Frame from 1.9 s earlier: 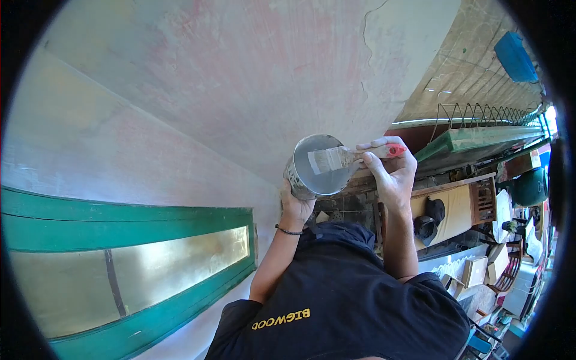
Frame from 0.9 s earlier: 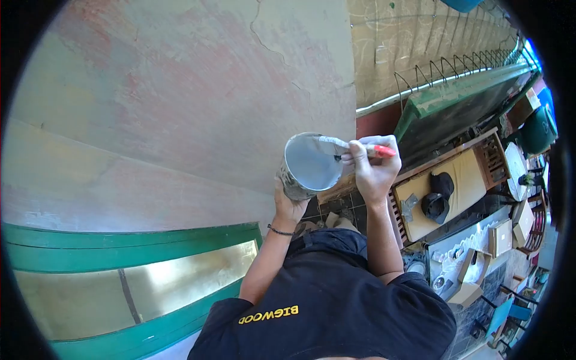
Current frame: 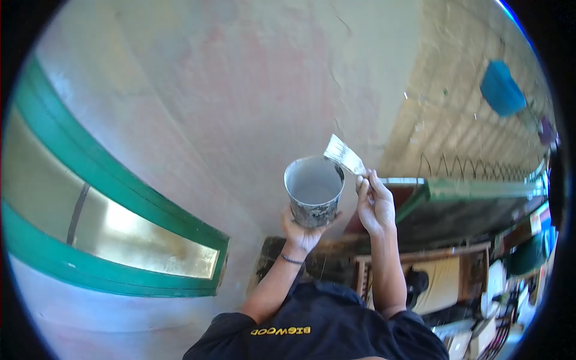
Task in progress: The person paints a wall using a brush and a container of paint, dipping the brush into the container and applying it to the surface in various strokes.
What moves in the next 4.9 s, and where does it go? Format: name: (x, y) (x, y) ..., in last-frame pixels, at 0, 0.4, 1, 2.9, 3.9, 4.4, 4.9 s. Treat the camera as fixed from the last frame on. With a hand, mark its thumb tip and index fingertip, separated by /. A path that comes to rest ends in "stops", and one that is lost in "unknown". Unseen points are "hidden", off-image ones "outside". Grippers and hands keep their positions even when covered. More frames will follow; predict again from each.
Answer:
paint-splattered can: (314, 192) (250, 101) (226, 77) hidden (216, 92) (211, 90) (206, 91)
paintbrush with red-tipped handle: (354, 163) outside hidden hidden outside outside outside
left hand: (288, 200)/(316, 186) (207, 121)/(249, 101) (188, 94)/(225, 80) unknown
right hand: (375, 173)/(367, 172) outside unknown

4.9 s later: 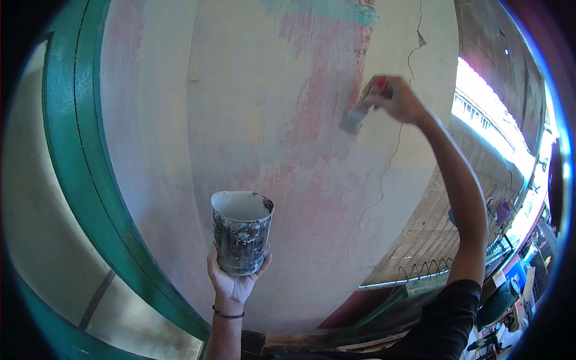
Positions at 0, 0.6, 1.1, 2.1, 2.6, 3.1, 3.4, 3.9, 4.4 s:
paintbrush with red-tipped handle: (364, 105) outside (395, 88) (389, 44) outside (342, 76) (360, 119) (369, 78) (336, 177)
right hand: (367, 101)/(368, 96) outside (400, 85)/(398, 79) (391, 41)/(391, 36) outside (350, 79)/(345, 74) (358, 114)/(365, 108) (375, 93)/(367, 86) (339, 181)/(336, 176)

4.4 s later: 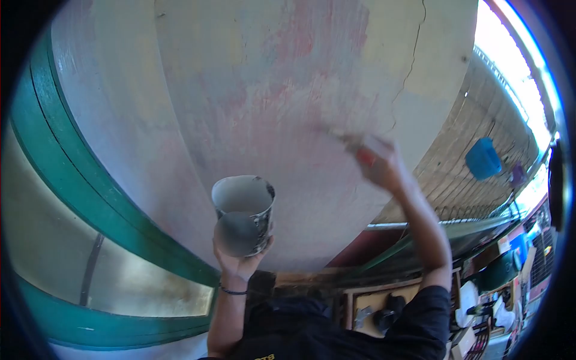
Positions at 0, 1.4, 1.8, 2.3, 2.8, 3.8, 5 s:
paint-splattered can: (243, 216) (259, 223) (261, 224) (257, 221) (265, 230) (304, 233) (300, 230)
paintbrush with red-tipped handle: (349, 144) (302, 60) (297, 43) (286, 65) (322, 177) (332, 212) (321, 218)
left hand: (213, 226)/(248, 210) (230, 227)/(258, 215) (228, 228)/(256, 216) (225, 229)/(252, 214) (242, 234)/(273, 223) (275, 224)/(296, 218) (269, 226)/(289, 218)
right hand: (354, 148)/(350, 142) (316, 78)/(301, 70) (297, 37)/(301, 34) (298, 82)/(284, 75) (326, 180)/(329, 174) (329, 209)/(335, 206) (318, 215)/(323, 214)

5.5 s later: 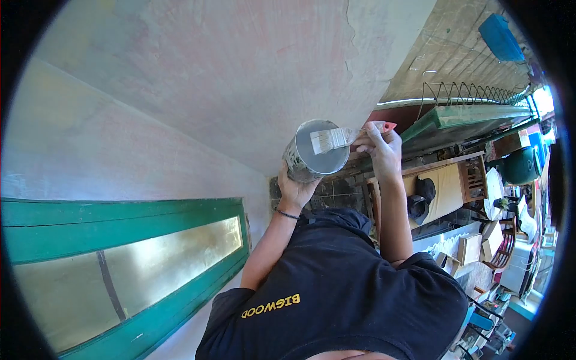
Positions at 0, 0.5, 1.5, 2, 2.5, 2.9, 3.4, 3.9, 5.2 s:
paint-splattered can: (316, 150) (312, 102) (226, 44) (231, 53) (227, 51) (225, 51) (229, 53) (222, 53) (229, 58)
paintbrush with red-tipped handle: (352, 135) (357, 69) hidden hidden hidden hidden hidden hidden hidden
left hand: (281, 157)/(304, 143) (270, 116)/(305, 96) (181, 83)/(214, 41) (186, 92)/(217, 53) (182, 92)/(214, 50) (180, 93)/(214, 51) (182, 92)/(218, 49) (172, 95)/(205, 52) (181, 93)/(211, 55)
right hand: (370, 123)/(363, 126) (380, 69)/(371, 71) unknown

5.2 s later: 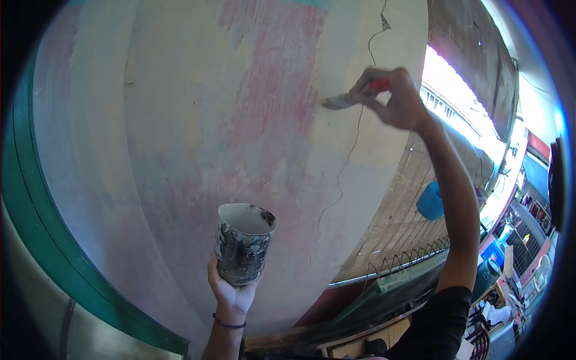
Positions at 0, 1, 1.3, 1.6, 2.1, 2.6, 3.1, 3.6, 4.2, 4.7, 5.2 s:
paint-splattered can: (244, 245) (244, 245) (242, 244) (241, 244) (240, 244) (239, 243) (238, 243) (238, 244) (241, 244) (245, 258) (259, 270)
paintbrush with red-tipped handle: (356, 95) (359, 135) (359, 43) (355, 35) (338, 101) (323, 113) (334, 116) (341, 124) (361, 68) (331, 228) (310, 263)
left hand: (210, 252)/(232, 237) (211, 252)/(234, 237) (213, 253)/(235, 239) (212, 254)/(232, 239) (213, 255)/(232, 239) (214, 250)/(237, 235) (217, 250)/(238, 237) (212, 249)/(236, 237) (216, 246)/(240, 237) (222, 256)/(246, 254) (239, 263)/(267, 269)
right hand: (359, 96)/(361, 90) (361, 134)/(362, 131) (364, 39)/(366, 38) (349, 36)/(347, 32) (339, 99)/(342, 93) (325, 131)/(322, 121) (336, 113)/(340, 109) (345, 137)/(343, 129) (360, 78)/(361, 75) (335, 231)/(336, 232) (319, 267)/(314, 265)

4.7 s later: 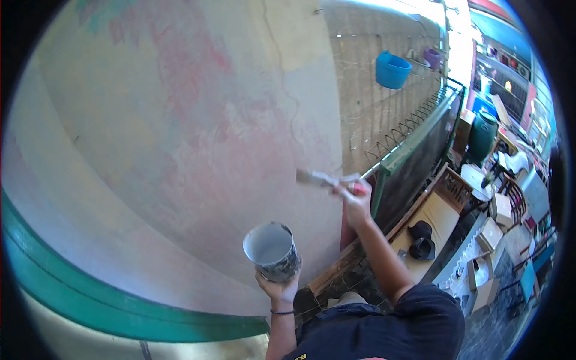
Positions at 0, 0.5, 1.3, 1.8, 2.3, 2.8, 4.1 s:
paint-splattered can: (273, 253) (290, 252) (297, 245) (311, 238) (347, 233) (364, 232) hidden
paintbrush with red-tipped handle: (331, 183) (328, 219) (339, 205) (352, 195) (385, 194) (396, 183) (385, 191)
left hand: (254, 266)/(271, 248) (271, 258)/(295, 245) (275, 251)/(306, 237) (290, 245)/(318, 229) (331, 241)/(352, 219) (354, 246)/(365, 222) unknown
right hand: (336, 184)/(338, 184) (338, 218)/(332, 218) (350, 205)/(346, 205) (366, 196)/(362, 195) (397, 192)/(395, 191) (405, 179)/(404, 179) (394, 185)/(391, 185)

